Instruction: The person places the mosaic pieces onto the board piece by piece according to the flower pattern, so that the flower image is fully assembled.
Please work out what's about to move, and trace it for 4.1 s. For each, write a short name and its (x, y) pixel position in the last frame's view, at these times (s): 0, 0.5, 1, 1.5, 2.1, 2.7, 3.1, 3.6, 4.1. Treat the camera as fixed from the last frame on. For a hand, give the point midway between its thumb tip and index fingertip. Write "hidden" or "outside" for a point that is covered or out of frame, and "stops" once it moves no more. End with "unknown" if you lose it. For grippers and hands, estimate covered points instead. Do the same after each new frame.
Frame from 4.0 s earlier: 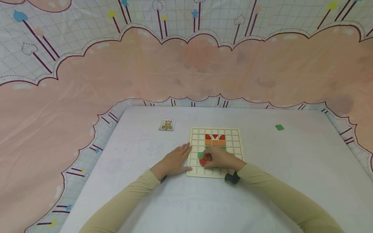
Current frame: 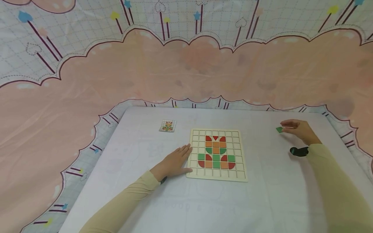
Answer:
green square mosaic piece: (280, 129) (280, 129) (279, 131) (280, 130) (279, 131) (276, 135) (258, 139) (233, 152) (220, 164)
right hand: (276, 127) (274, 128) (274, 132) (274, 132) (275, 133) (272, 135) (254, 140) (229, 152) (216, 165)

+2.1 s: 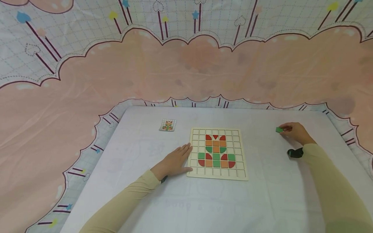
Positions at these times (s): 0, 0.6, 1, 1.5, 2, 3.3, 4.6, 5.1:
green square mosaic piece: (279, 130) (276, 133) (257, 138) (232, 151) (219, 163) (216, 172) (216, 171) hidden
right hand: (275, 131) (272, 134) (254, 139) (228, 151) (216, 164) (214, 173) (214, 172) unknown

